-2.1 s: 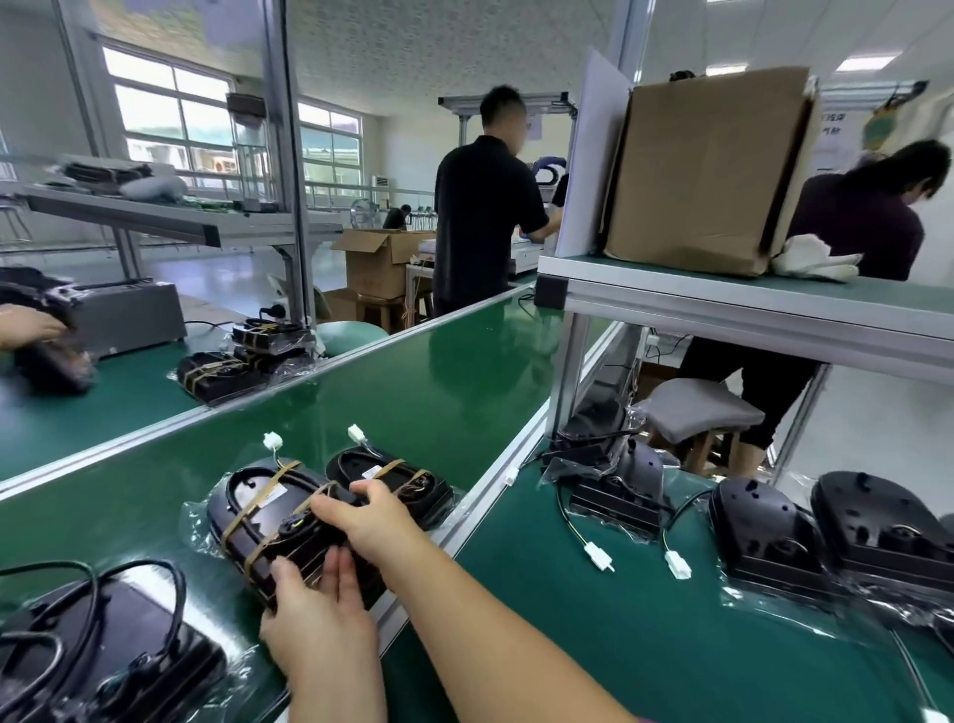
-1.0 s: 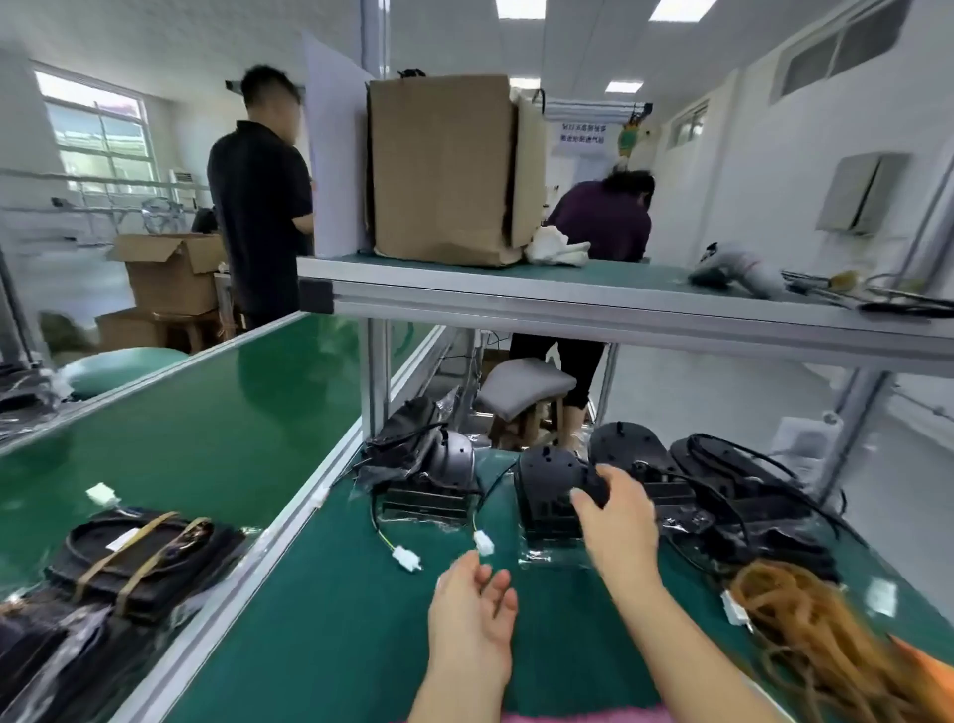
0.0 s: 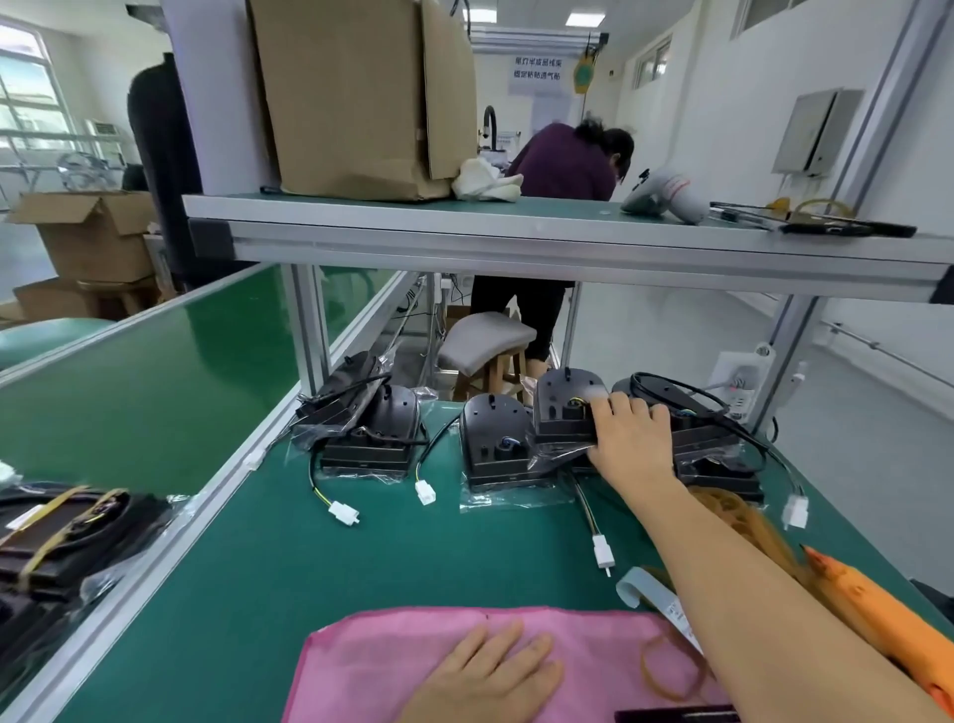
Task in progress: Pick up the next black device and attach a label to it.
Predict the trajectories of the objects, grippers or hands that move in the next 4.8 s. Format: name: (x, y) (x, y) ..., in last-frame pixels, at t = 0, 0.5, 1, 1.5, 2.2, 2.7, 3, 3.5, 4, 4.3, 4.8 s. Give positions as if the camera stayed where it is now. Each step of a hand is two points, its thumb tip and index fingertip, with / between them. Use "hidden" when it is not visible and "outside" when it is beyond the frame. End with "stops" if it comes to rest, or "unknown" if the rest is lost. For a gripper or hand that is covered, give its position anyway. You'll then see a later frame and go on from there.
black arched device with cable: (572, 410) (531, 426) (487, 557) (474, 678) (488, 691) (473, 686) stops
strip of white labels: (668, 607) (668, 607) (668, 607) (668, 607) (717, 649) (730, 665) (734, 674) (741, 678) (734, 671) (717, 644) (766, 660)
small white label: hidden hidden hidden hidden hidden hidden hidden hidden hidden (673, 597) (599, 603)
left hand: (514, 643)/(535, 657) (467, 492)/(489, 513) (457, 571)/(478, 565) (440, 719)/(460, 664) (518, 617)/(507, 583) (649, 627)/(651, 633) (671, 605)/(664, 620) (701, 616)/(700, 605) (686, 606)/(699, 621) (652, 578)/(662, 604) (552, 544)/(549, 561)
right hand: (596, 442)/(599, 405) (559, 443)/(575, 395) (522, 654)/(529, 564) outside (684, 619)/(694, 612) (694, 628)/(703, 630) (706, 624)/(699, 610) (708, 618)/(714, 597) (708, 620)/(716, 601) (717, 615)/(718, 596) (584, 571)/(577, 604)

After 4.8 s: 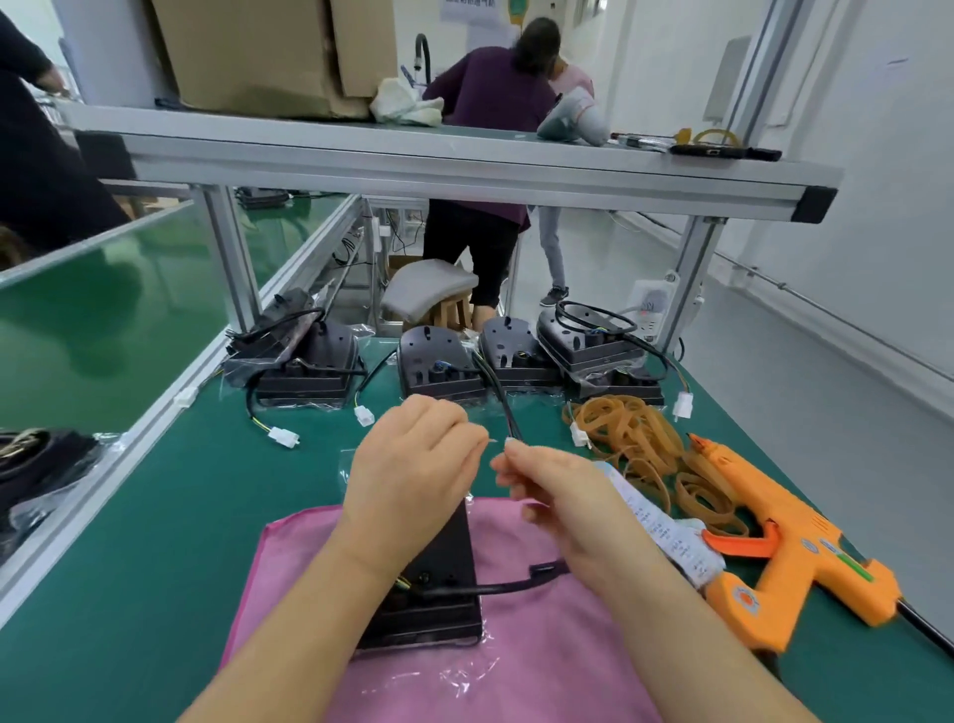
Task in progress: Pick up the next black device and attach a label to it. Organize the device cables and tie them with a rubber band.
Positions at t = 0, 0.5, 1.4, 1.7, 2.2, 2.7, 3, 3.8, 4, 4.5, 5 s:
black arched device with cable: (422, 555) (422, 555) (422, 555) (422, 555) (422, 555) (422, 555) (407, 551) (428, 553) (427, 539) (445, 505) (471, 523)
small white label: (511, 475) (443, 484) (413, 506) (413, 508) (413, 510) (408, 511) (408, 511) (437, 512) (443, 499) (455, 471) (475, 487)
left hand: (468, 427)/(466, 441) (421, 453)/(419, 476) (391, 492)/(383, 510) (391, 492)/(387, 514) (413, 486)/(384, 487) (363, 496)/(329, 527) (398, 529)/(393, 551) (408, 512)/(407, 545) (416, 497)/(403, 526) (417, 488)/(408, 514) (422, 486)/(434, 521)
right hand: (497, 448)/(490, 473) (453, 484)/(454, 494) (420, 496)/(433, 509) (423, 497)/(434, 511) (411, 503)/(442, 498) (477, 510)/(509, 531) (504, 546)/(503, 593) (459, 532)/(446, 518) (466, 528)/(449, 507) (461, 513)/(463, 443) (496, 506)/(471, 503)

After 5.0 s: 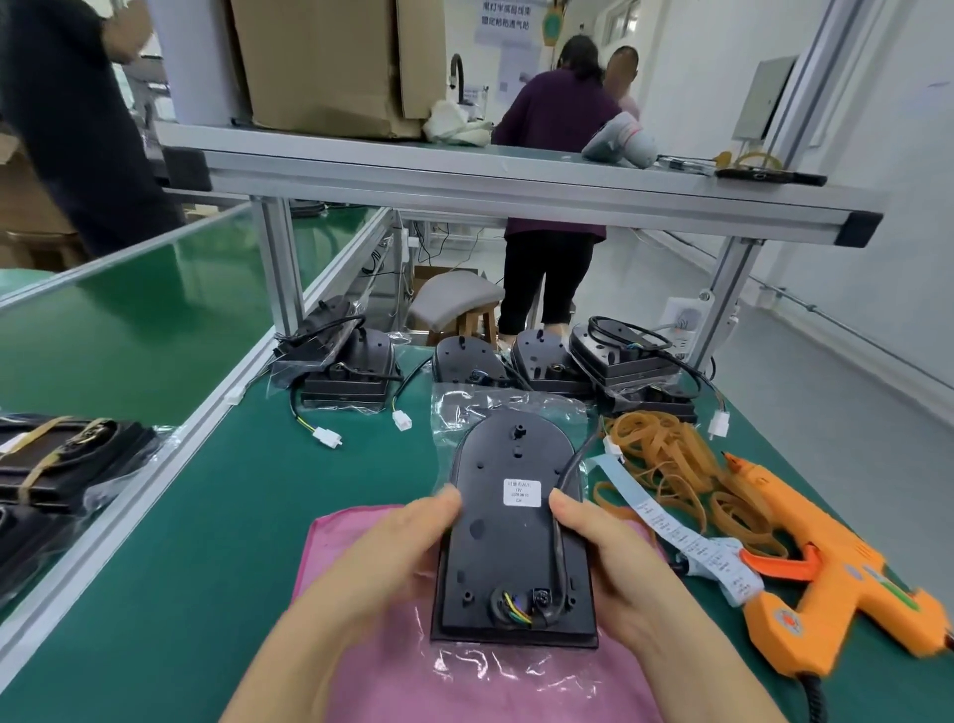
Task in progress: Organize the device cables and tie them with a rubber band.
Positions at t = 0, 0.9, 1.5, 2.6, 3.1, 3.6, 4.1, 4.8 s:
black arched device with cable: (514, 528) (511, 560) (518, 535) (504, 511) (509, 513) (489, 497) (481, 484) (479, 463)
small white label: (522, 492) (519, 520) (538, 489) (521, 466) (521, 471) (497, 457) (493, 450) (477, 428)
left hand: (471, 488)/(478, 524) (533, 408)/(539, 399) (490, 383)/(500, 392) (509, 446)/(471, 471) (497, 488)/(497, 507) (478, 470)/(482, 489) (472, 457)/(476, 481) (456, 438)/(466, 461)
right hand: (544, 511)/(517, 508) (538, 536)/(505, 539) (552, 503)/(527, 508) (535, 471)/(505, 485) (535, 478)/(502, 490) (511, 505)/(500, 497) (506, 511)/(475, 481) (544, 508)/(524, 499)

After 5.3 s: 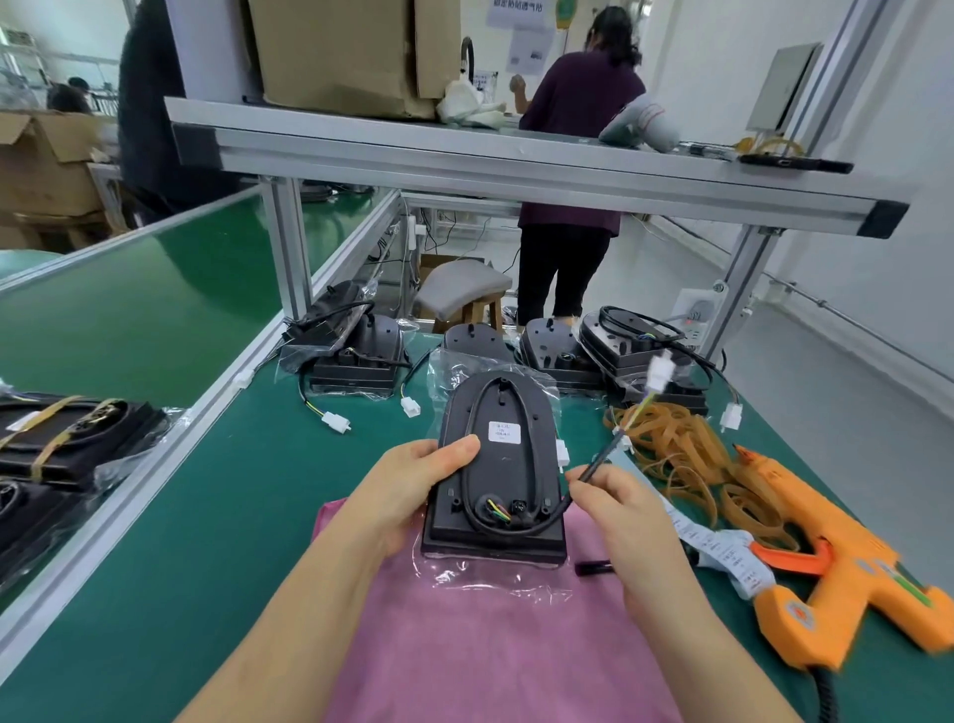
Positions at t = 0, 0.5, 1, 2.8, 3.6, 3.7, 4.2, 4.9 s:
black arched device with cable: (496, 467) (502, 479) (512, 504) hidden (495, 548) (499, 546) (509, 539) (515, 559)
small white label: (504, 432) (510, 442) (524, 466) hidden (488, 520) (492, 519) (504, 506) (505, 523)
tan rubber band: hidden hidden hidden hidden (538, 433) (539, 436) (542, 432) (542, 453)
left hand: (482, 446)/(479, 462) (487, 460)/(484, 473) (497, 484)/(492, 495) unknown
right hand: (569, 481)/(570, 497) (553, 473)/(532, 434) (551, 485)/(512, 481) unknown

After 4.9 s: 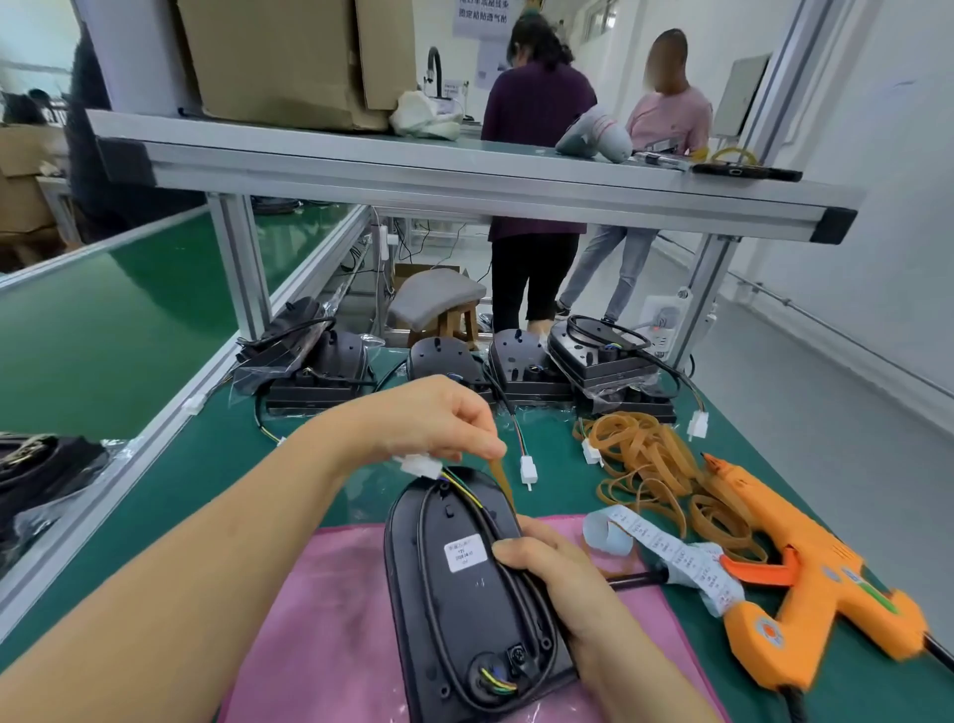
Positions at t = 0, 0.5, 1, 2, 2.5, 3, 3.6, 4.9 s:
black arched device with cable: (475, 592) (492, 573) (475, 587) (479, 570) (500, 530) (489, 532) (486, 541) (480, 540)
small white label: (465, 553) (489, 525) (466, 546) (478, 525) (506, 489) (485, 491) (477, 503) hidden
tan rubber band: (501, 477) (506, 454) (465, 436) (477, 492) (508, 485) (511, 467) (512, 466) (540, 489)
left hand: (509, 451)/(491, 459) (440, 458)/(408, 462) (417, 387)/(403, 405) (413, 490)/(404, 523) (450, 532)/(426, 537) (467, 479)/(452, 475) (471, 467)/(465, 483) (537, 520)/(533, 532)
right hand: (492, 568)/(468, 537) (516, 551)/(499, 508) (492, 558)/(489, 512) (502, 544)/(490, 508) (527, 499)/(517, 485) (510, 495)/(528, 469) (492, 507)/(527, 480) (502, 530)/(528, 456)

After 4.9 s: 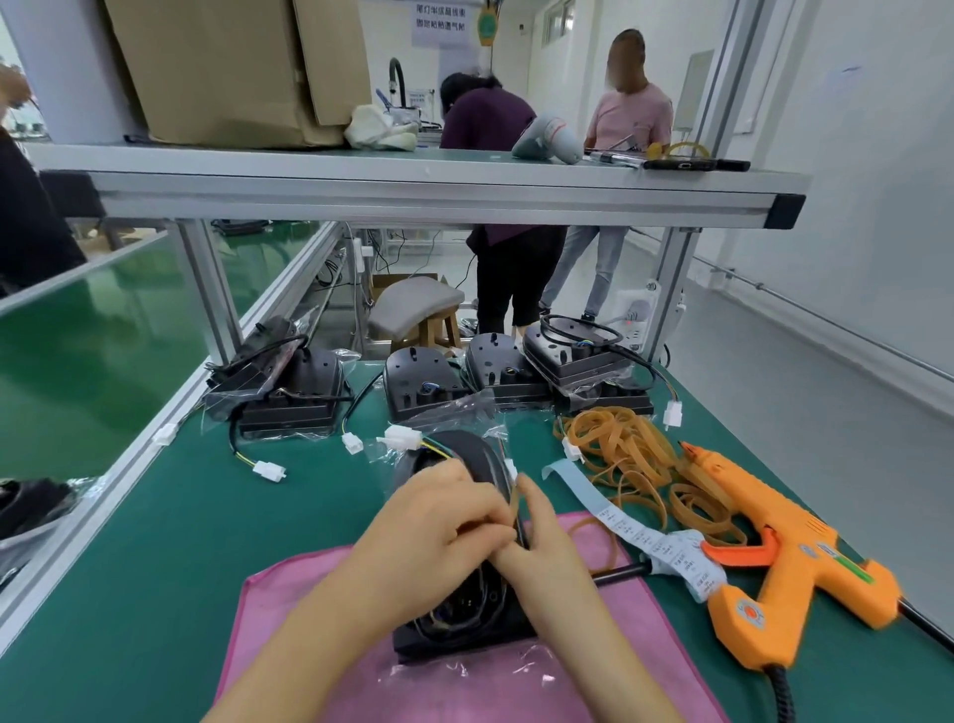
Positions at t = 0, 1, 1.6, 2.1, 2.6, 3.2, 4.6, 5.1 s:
black arched device with cable: (459, 549) (446, 558) (446, 552) (444, 536) (465, 519) (459, 506) hidden hidden
small white label: hidden (432, 501) (435, 500) (442, 493) (489, 486) (482, 495) hidden hidden
tan rubber band: (514, 492) (463, 496) (463, 503) (460, 511) (461, 497) (461, 486) hidden hidden
left hand: (512, 524)/(509, 536) (432, 501)/(458, 526) (430, 505)/(448, 521) (442, 496)/(430, 477) (456, 530)/(431, 470) (424, 525)/(410, 489) unknown
right hand: (479, 537)/(503, 460) (488, 506)/(493, 489) (493, 544)/(487, 520) (494, 536)/(488, 533) (519, 498)/(469, 499) (460, 541)/(441, 523) unknown

